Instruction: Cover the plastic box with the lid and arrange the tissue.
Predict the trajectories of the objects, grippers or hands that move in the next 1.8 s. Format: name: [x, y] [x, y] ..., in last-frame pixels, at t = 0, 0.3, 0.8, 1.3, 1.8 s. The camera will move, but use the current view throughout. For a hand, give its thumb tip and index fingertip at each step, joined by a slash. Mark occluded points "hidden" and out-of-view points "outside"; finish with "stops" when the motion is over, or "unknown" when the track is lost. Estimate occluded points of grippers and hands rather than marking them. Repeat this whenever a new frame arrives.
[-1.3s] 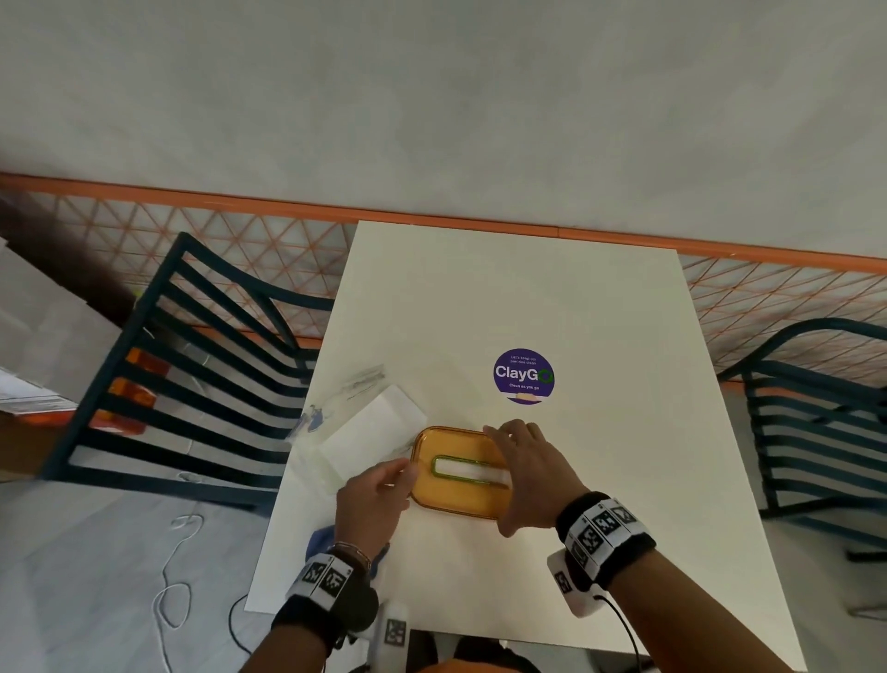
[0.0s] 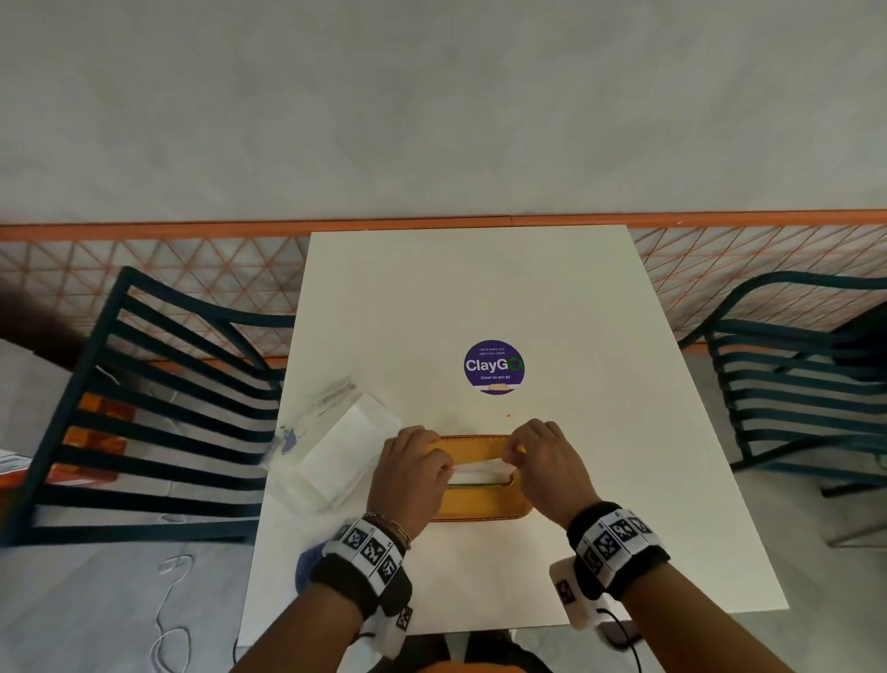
left hand: [455, 472]/[450, 470] [451, 463]/[455, 464] [447, 460]/[450, 460] [427, 449]/[430, 446] [419, 461]/[417, 452]
right hand: [513, 457]/[510, 457] [487, 471]/[487, 457] [497, 463]/[497, 460] [507, 464]/[500, 458] [512, 461]/[512, 452]

